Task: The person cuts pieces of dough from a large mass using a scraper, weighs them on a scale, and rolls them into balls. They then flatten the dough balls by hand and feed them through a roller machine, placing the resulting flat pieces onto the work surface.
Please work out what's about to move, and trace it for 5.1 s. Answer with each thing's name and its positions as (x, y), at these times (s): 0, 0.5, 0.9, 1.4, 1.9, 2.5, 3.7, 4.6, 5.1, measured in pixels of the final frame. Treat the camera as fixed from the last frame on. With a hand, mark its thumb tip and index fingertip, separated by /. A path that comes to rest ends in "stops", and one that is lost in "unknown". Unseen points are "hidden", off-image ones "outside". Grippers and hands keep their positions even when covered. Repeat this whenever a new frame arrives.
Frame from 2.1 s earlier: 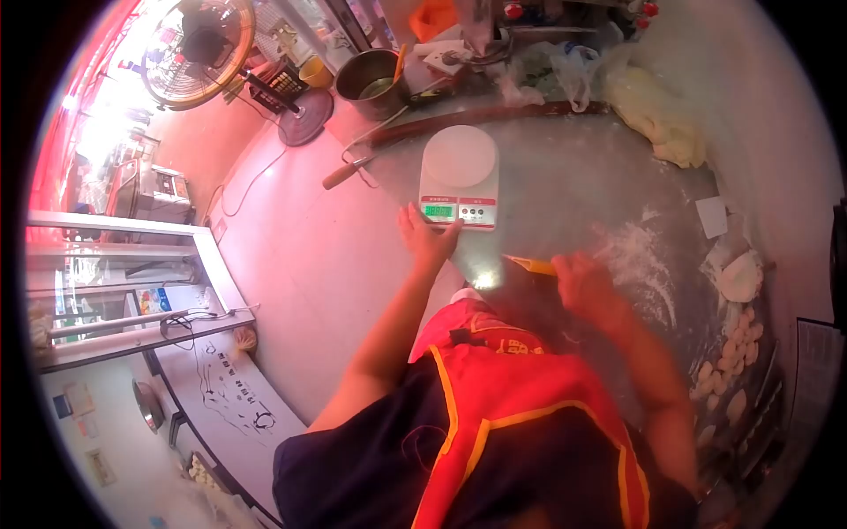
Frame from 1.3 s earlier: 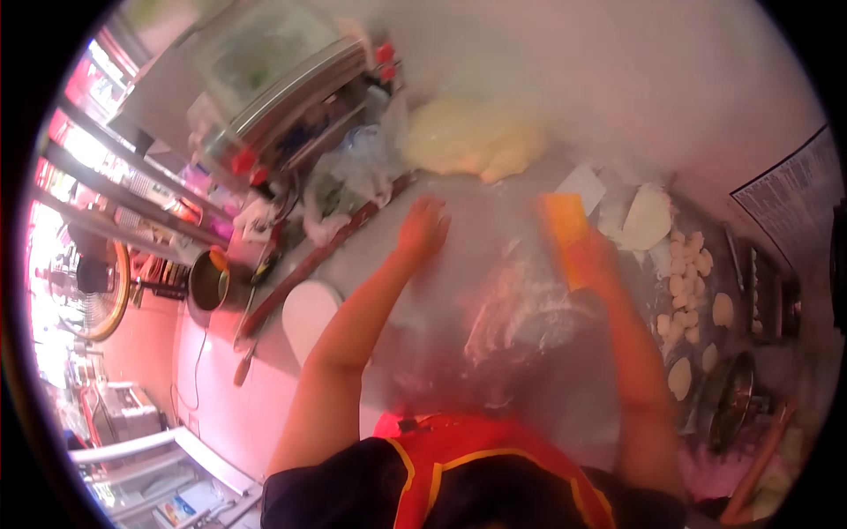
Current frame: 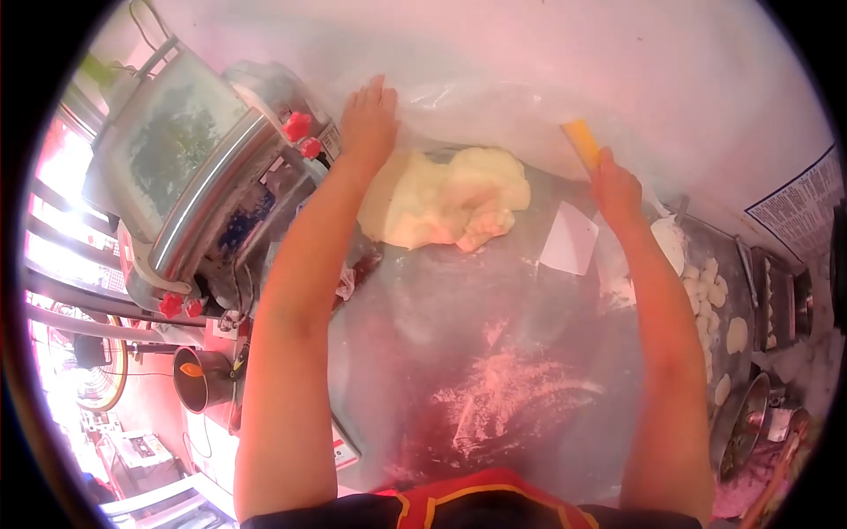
yellow dough scraper: (585, 148) (586, 186) (554, 256) (548, 205) (534, 196) (573, 140) (554, 216) (512, 193) (557, 214)
large yellowish dough mass: (445, 198) (445, 198) (442, 199) (453, 200) (450, 201) (446, 203) (451, 213) (450, 220) (448, 210)
clear plastic sheet: (483, 116) (487, 130) (495, 130) (495, 130) (495, 130) (500, 118) (505, 144) stops
left hand: (395, 121)/(390, 92) (408, 166)/(416, 132) (483, 191)/(479, 174) (494, 145)/(487, 138) (495, 146)/(490, 139) (493, 152)/(479, 161) (481, 193)/(489, 182) (483, 236)/(483, 227) (500, 230)/(497, 201)
right hand: (599, 172)/(600, 163) (594, 187)/(598, 177) (560, 254)/(579, 235) (554, 200)/(569, 175) (535, 192)/(535, 174) (582, 136)/(571, 114) (566, 202)/(570, 180) (499, 184)/(492, 155) (564, 207)/(564, 181)

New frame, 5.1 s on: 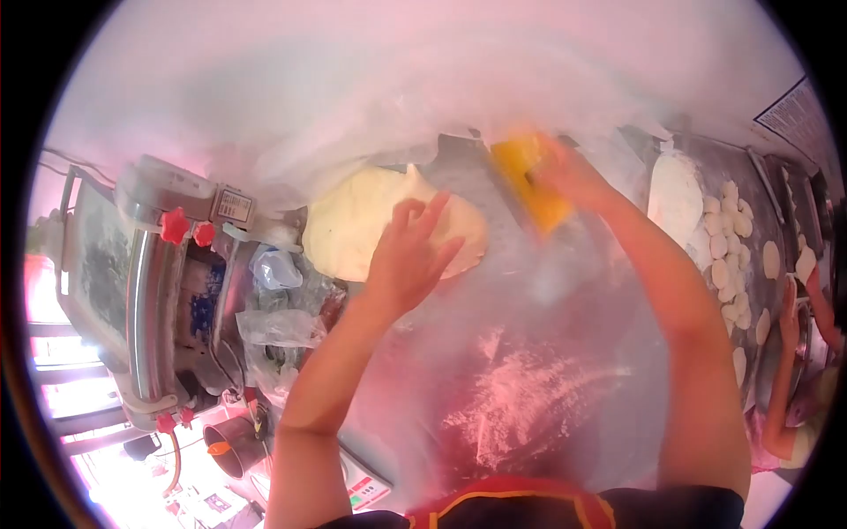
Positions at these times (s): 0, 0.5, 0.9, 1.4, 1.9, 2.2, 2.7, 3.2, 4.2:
yellow dough scraper: (532, 183) (468, 189) (503, 248) (516, 194) (435, 206) (512, 247) (376, 264) (379, 279) (653, 462)
large yellowish dough mass: (390, 225) (388, 227) (380, 259) (374, 256) (381, 257) (375, 263) (382, 255) (356, 238) (366, 236)
long dough piece: hidden hidden hidden hidden hidden hidden hidden (423, 322) (460, 486)
left hand: (453, 240)/(440, 202) (474, 250)/(452, 205) (428, 330)/(427, 310) (429, 328)/(425, 308) (434, 322)/(431, 300) (443, 352)/(399, 313) (422, 321)/(379, 308) (422, 336)/(380, 322) (435, 488)/(425, 460)
right hand: (538, 173)/(531, 138) (467, 196)/(455, 154) (514, 240)/(510, 177) (516, 180)/(518, 142) (431, 208)/(420, 159) (526, 250)/(504, 197) (409, 270)/(408, 254) (400, 264)/(386, 259) (644, 476)/(652, 466)

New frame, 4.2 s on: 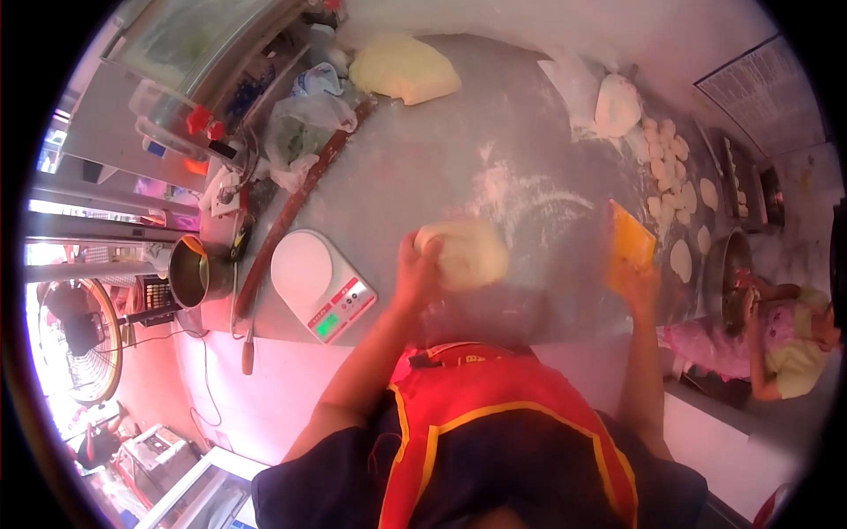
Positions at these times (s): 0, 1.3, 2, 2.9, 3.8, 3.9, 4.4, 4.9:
yellow dough scraper: (630, 249) (617, 260) stops
long dough piece: (463, 254) (528, 260) (544, 269) (544, 276) (540, 285) (538, 276) (538, 276) (532, 269)
left hand: (444, 243)/(428, 233) (530, 281)/(521, 253) (535, 259)/(530, 239) (536, 288)/(535, 269) (532, 302)/(528, 282) (535, 289)/(530, 271) (527, 261)/(522, 254) (523, 257)/(516, 248)
right hand: (626, 261)/(629, 259) (539, 287)/(545, 256) (555, 259)/(551, 248) (555, 285)/(557, 267) (538, 297)/(542, 275) (535, 292)/(539, 268) (547, 267)/(546, 252) (533, 249)/(535, 243)

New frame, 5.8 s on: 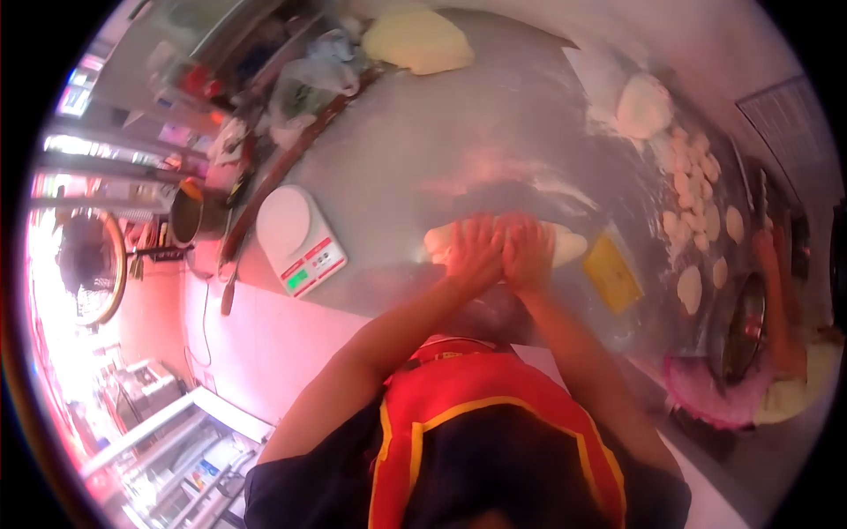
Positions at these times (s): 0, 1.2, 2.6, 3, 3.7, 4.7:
yellow dough scraper: (613, 271) (596, 281) (454, 245) (484, 260) (466, 284) (460, 256)
left hand: (501, 247)/(499, 218) (457, 265)/(447, 233) (278, 217)/(263, 204) (460, 241)/(460, 214) (453, 249)/(453, 241) (285, 212)/(292, 199)
right hand: (507, 240)/(513, 214) (601, 311)/(617, 278) (462, 267)/(467, 224) (487, 290)/(525, 248) (469, 313)/(494, 268) (464, 274)/(472, 230)

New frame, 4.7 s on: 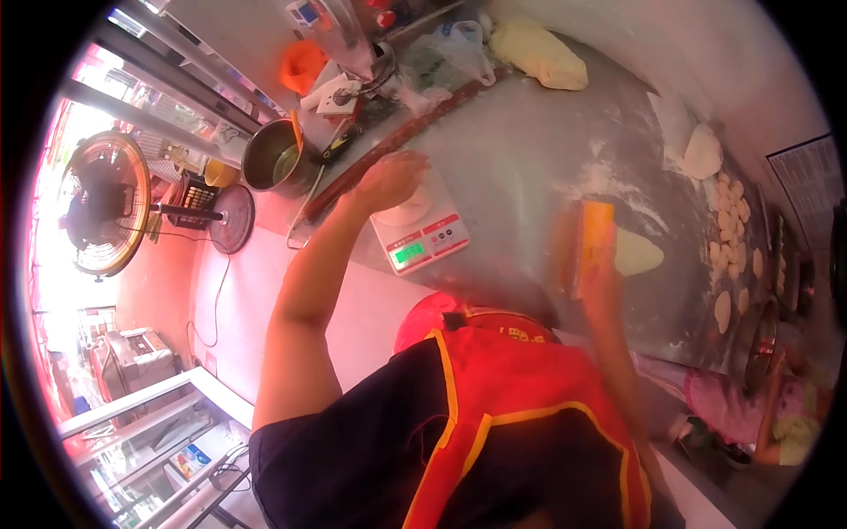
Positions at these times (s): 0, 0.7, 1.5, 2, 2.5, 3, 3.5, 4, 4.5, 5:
yellow dough scraper: (596, 249) (595, 249) (610, 263) (609, 269) (592, 246) (617, 244) (617, 250) (686, 296) (676, 298) (679, 297)
small dough lump: (401, 189) (404, 185) (404, 185) (404, 185) (404, 185) (404, 185) (402, 186) (406, 185) (409, 183) (423, 164)
left hand: (416, 176)/(425, 165) (479, 204)/(475, 182) (545, 281)/(542, 276) (565, 280)/(559, 266) (578, 262)/(569, 258) (493, 165)/(493, 157) (439, 181)/(428, 178) (402, 184)/(395, 149) (415, 207)/(417, 154) (438, 175)/(440, 147)
right hand: (594, 265)/(616, 226) (600, 267)/(620, 225) (616, 287)/(637, 248) (621, 302)/(630, 264) (592, 281)/(606, 242) (622, 269)/(647, 234) (622, 275)/(646, 241) (683, 305)/(709, 286) (677, 304)/(700, 286) (676, 299)/(696, 284)

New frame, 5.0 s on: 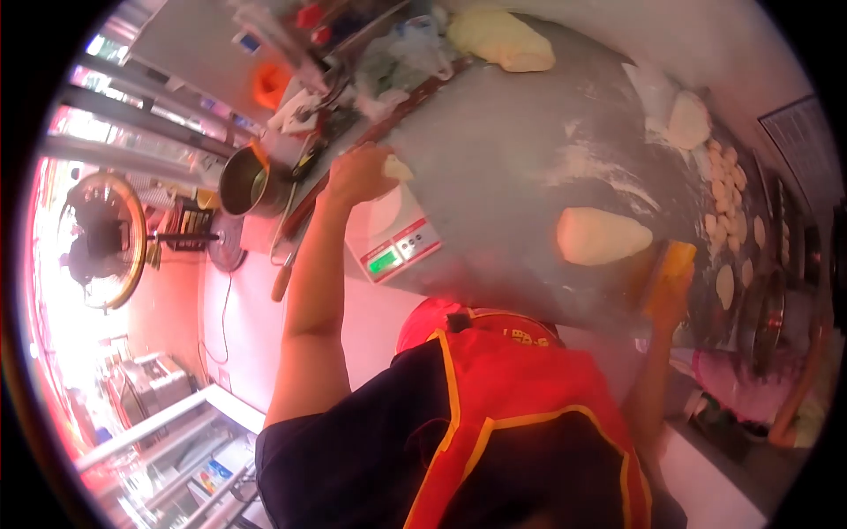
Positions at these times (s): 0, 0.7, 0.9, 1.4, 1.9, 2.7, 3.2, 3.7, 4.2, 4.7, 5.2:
yellow dough scraper: (672, 278) (652, 258) (634, 249) (621, 220) (616, 214) (548, 205) (521, 170) (523, 183) (597, 215) (624, 256) (629, 254)
long dough piece: (601, 237) (595, 239) (600, 240) (609, 237) (622, 231) stops
small dough lump: (386, 169) (523, 123) stops
small dough lump: hidden hidden hidden hidden (545, 202) (508, 208) (506, 199) (369, 186) stops
left hand: (397, 181)/(396, 152) (579, 234)/(583, 195) (588, 242)/(585, 204) (595, 236)/(582, 203) (561, 194)/(536, 168) (515, 215)/(503, 184) (509, 216)/(506, 191) (376, 200)/(362, 184) (522, 247)/(524, 226) (565, 261)/(568, 244) (576, 254)/(575, 238)
right hand: (670, 280)/(690, 263) (657, 291)/(681, 257) (634, 285)/(654, 250) (619, 253)/(637, 213) (617, 236)/(632, 208) (561, 243)/(568, 200) (537, 205)/(539, 156) (529, 206)/(537, 156) (610, 236)/(624, 195) (633, 284)/(641, 245) (644, 290)/(653, 252)

